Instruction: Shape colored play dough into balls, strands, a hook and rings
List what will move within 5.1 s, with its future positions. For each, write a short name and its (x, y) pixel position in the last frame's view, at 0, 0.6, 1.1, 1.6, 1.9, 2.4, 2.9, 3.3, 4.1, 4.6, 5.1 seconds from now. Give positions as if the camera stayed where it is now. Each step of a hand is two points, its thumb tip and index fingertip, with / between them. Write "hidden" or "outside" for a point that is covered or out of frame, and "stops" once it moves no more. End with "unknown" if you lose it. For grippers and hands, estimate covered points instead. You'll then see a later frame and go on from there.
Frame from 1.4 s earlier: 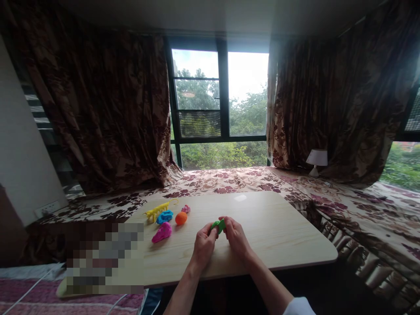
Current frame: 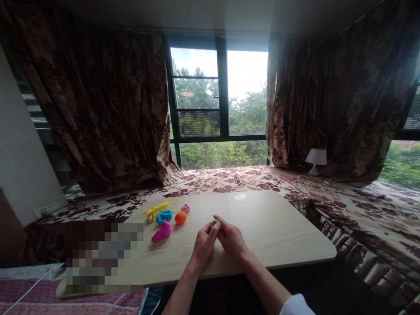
left hand: (218, 225)/(221, 232) (217, 225)/(220, 231) (217, 223)/(218, 224) (213, 223)/(215, 224) (218, 223)/(219, 219) (211, 223)/(213, 224) (219, 224)/(224, 223) (221, 228)/(223, 220) (213, 223)/(216, 218) (218, 224)/(222, 225) (217, 225)/(222, 223)
right hand: (219, 229)/(215, 216) (218, 233)/(216, 227) (219, 231)/(215, 230) (216, 233)/(214, 219) (222, 228)/(218, 229) (213, 238)/(212, 220) (221, 229)/(217, 228) (220, 231)/(218, 220) (220, 226)/(217, 227) (222, 228)/(217, 228) (221, 228)/(216, 220)

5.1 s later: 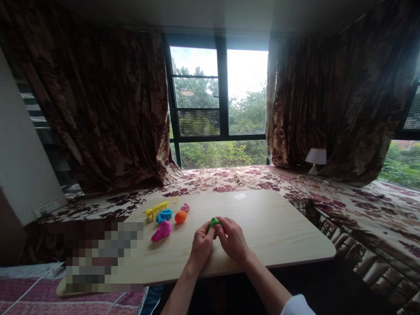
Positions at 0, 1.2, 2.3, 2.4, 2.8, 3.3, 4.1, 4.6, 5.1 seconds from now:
left hand: (217, 224)/(221, 222) (217, 224)/(219, 231) (215, 223)/(217, 225) (216, 224)/(220, 225) (214, 224)/(217, 225) (219, 226)/(221, 236) (221, 226)/(223, 221) (215, 225)/(218, 220) (221, 227)/(221, 215)
right hand: (221, 227)/(216, 220) (221, 228)/(217, 229) (222, 224)/(220, 229) (222, 225)/(219, 228) (216, 233)/(218, 228) (223, 225)/(218, 224) (224, 219)/(217, 218) (216, 235)/(213, 219) (225, 218)/(219, 218)

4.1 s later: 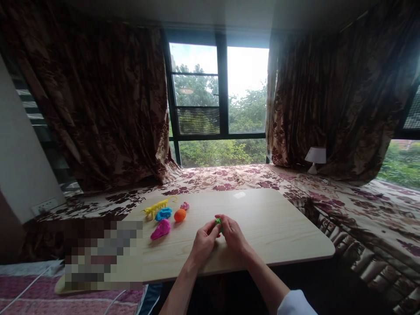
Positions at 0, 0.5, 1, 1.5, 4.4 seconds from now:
left hand: (221, 225)/(222, 219) (215, 223)/(217, 218) (220, 225)/(220, 213) (225, 228)/(225, 220) (208, 215)/(218, 206)
right hand: (224, 217)/(217, 216) (216, 233)/(213, 217) (225, 216)/(219, 217) (228, 214)/(220, 219) (200, 217)/(200, 203)

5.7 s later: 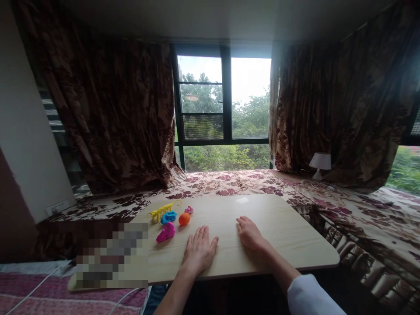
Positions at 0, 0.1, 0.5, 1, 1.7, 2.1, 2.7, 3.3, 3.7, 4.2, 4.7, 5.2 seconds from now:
right hand: (239, 224)/(237, 219) (245, 235)/(241, 226) (229, 228)/(231, 223) (232, 250)/(228, 239) (236, 249)/(232, 237) (238, 224)/(239, 220) (227, 222)/(231, 217) (219, 237)/(220, 227) (247, 230)/(246, 223) (237, 223)/(235, 215) (253, 222)/(250, 219) (255, 214)/(255, 210)

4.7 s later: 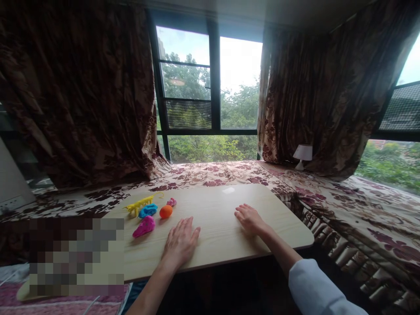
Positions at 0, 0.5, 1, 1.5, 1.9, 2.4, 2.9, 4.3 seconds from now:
right hand: (237, 212)/(235, 209) (239, 205)/(240, 201) (223, 224)/(212, 215) (198, 233)/(197, 223) (220, 226)/(218, 216) (210, 210)/(214, 207) (194, 227)/(197, 218) (204, 227)/(204, 220)

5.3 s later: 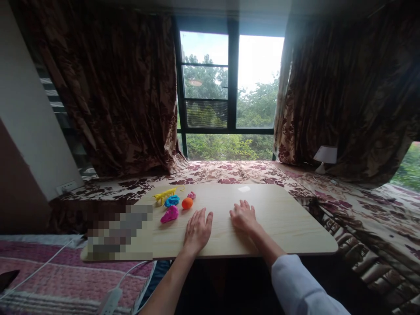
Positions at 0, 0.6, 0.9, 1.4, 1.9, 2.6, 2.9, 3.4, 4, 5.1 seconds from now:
right hand: (233, 211)/(235, 207) (226, 208)/(229, 203) (237, 233)/(234, 219) (241, 209)/(240, 205) (220, 214)/(221, 208) (220, 216)/(221, 210) (235, 216)/(234, 210) (224, 213)/(226, 208) (219, 230)/(217, 218) (241, 218)/(239, 213)

